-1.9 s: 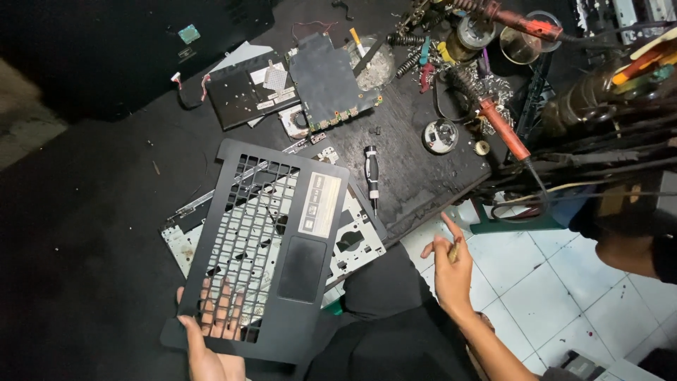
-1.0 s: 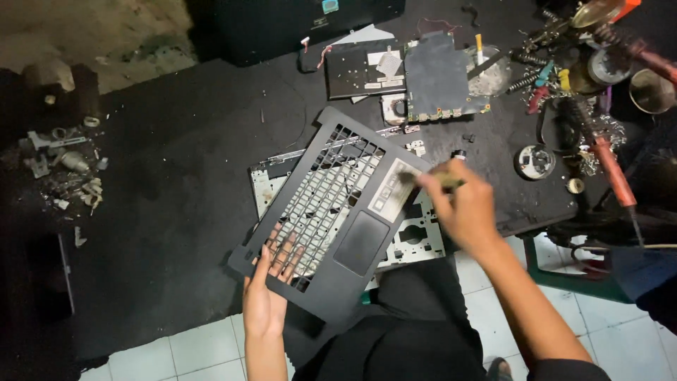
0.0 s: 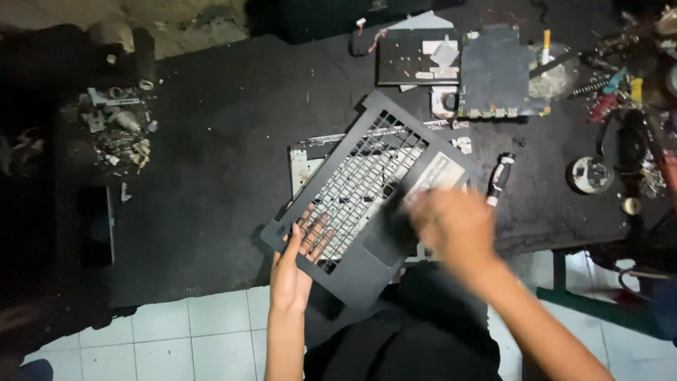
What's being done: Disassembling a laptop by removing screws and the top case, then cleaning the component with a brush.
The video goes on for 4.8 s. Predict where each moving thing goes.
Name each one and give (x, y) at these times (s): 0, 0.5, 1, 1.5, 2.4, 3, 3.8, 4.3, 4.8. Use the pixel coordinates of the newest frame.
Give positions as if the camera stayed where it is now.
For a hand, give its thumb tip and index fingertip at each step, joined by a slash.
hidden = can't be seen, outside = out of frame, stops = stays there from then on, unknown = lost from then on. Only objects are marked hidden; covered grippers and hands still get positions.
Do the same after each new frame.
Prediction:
dark gray laptop top case: (367, 201) (366, 201) (355, 210) (361, 201) (363, 200) (366, 200) (368, 197) (388, 215) (412, 159)
wooden-handled paintbrush: (415, 205) (342, 230) (387, 92) (466, 186) (478, 151) (560, 201) (547, 195) stops
left hand: (298, 224)/(308, 208) (266, 227)/(299, 212) (278, 224)/(304, 210) (277, 224)/(289, 207) (280, 222)/(303, 211) (271, 220)/(296, 213) (268, 224)/(301, 213) (257, 207)/(293, 193) (321, 256)/(345, 242)
right hand: (415, 203)/(429, 212) (365, 235)/(367, 227) (380, 88)/(397, 95) (460, 178)/(465, 193) (464, 156)/(467, 161) (547, 212)/(538, 198) (511, 218)/(526, 194) (499, 210)/(490, 185) (510, 220)/(513, 190)

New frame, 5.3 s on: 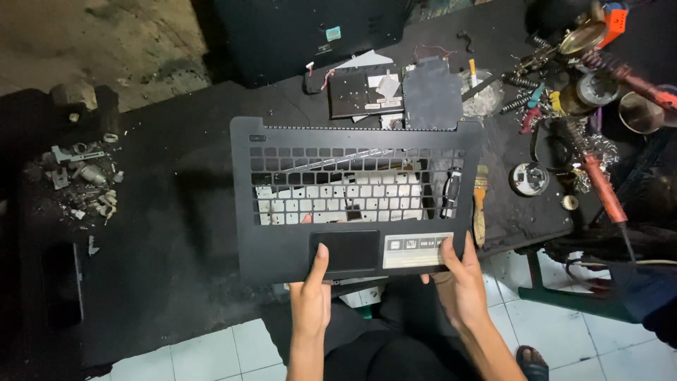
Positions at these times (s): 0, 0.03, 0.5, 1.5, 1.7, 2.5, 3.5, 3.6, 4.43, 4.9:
dark gray laptop top case: (352, 201) (353, 201) (353, 203) (343, 202) (349, 198) (359, 201) (352, 207) (352, 207) (358, 220) (302, 218)
left hand: (324, 249)/(305, 220) (324, 249)/(306, 221) (351, 257)/(327, 266) (353, 244)/(328, 224) (349, 245)/(327, 221) (316, 243)/(306, 226) (315, 242)/(301, 220) (315, 241)/(302, 220) (273, 286)/(281, 255) (240, 283)/(235, 265)
right hand: (446, 239)/(440, 221) (445, 239)/(440, 221) (441, 243)/(446, 226) (428, 252)/(422, 239) (433, 250)/(427, 231) (441, 250)/(438, 225) (439, 250)/(438, 228) (439, 250)/(439, 227) (460, 244)/(454, 225) (500, 240)/(492, 221)

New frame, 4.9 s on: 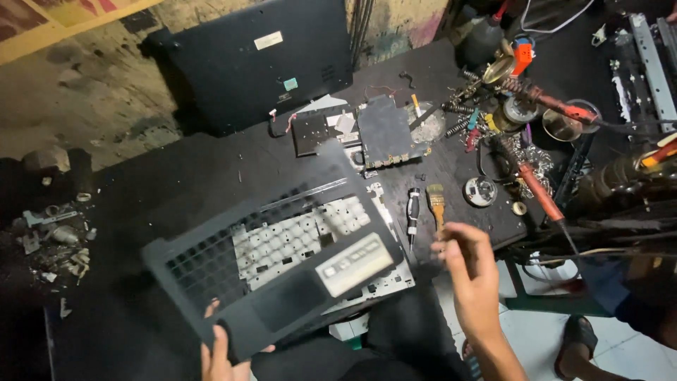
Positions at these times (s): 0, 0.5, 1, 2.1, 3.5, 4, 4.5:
dark gray laptop top case: (277, 252) (257, 239) (332, 221) (339, 220) (330, 223) (331, 228) (323, 228)
left hand: (218, 325)/(214, 308) (255, 329)/(228, 321) (297, 312)/(282, 292) (294, 293)/(271, 264) (203, 319)/(243, 276) (294, 269)/(267, 254) (312, 269)/(274, 246)
right hand: (450, 248)/(443, 232) (381, 302)/(359, 307) (359, 288)/(357, 285) (387, 263)/(387, 241) (414, 243)/(414, 223) (411, 257)/(408, 247) (402, 262)/(399, 253)

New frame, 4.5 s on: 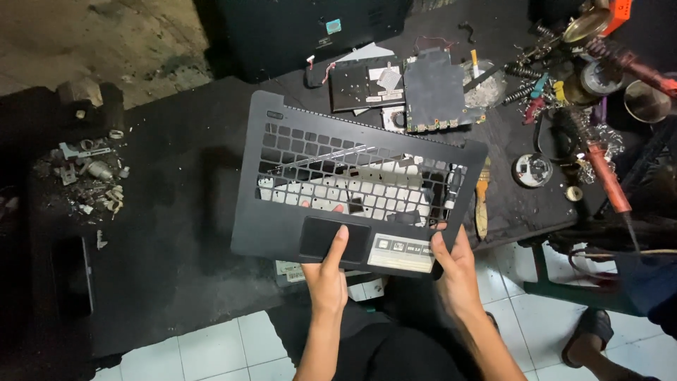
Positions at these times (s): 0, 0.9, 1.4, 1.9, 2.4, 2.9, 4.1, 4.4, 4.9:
left hand: (343, 231)/(304, 203) (373, 242)/(344, 204) (342, 228)/(335, 201) (326, 241)/(322, 222) (320, 242)/(314, 217) (319, 231)/(302, 207) (338, 232)/(312, 206) (339, 228)/(310, 203) (358, 232)/(328, 203)
right hand: (436, 235)/(433, 226) (442, 225)/(440, 220) (443, 226)/(442, 222) (447, 226)/(446, 221) (450, 233)/(446, 222) (443, 236)/(440, 227) (441, 236)/(440, 224) (441, 240)/(440, 229) (434, 240)/(432, 230)

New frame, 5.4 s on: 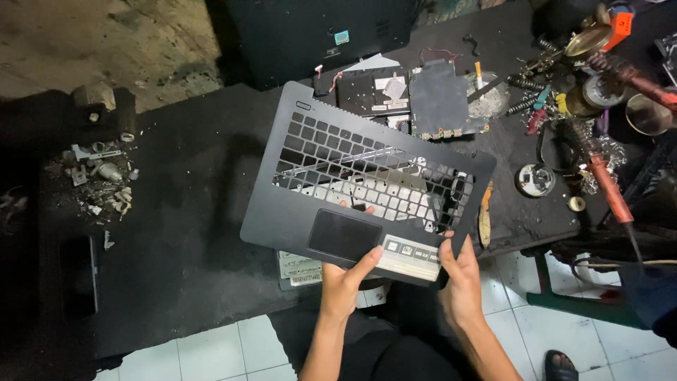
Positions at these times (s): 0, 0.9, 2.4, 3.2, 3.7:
left hand: (376, 248)/(345, 206) (353, 244)/(342, 219) (348, 232)/(317, 206) (369, 240)/(344, 213) (376, 248)/(356, 210)

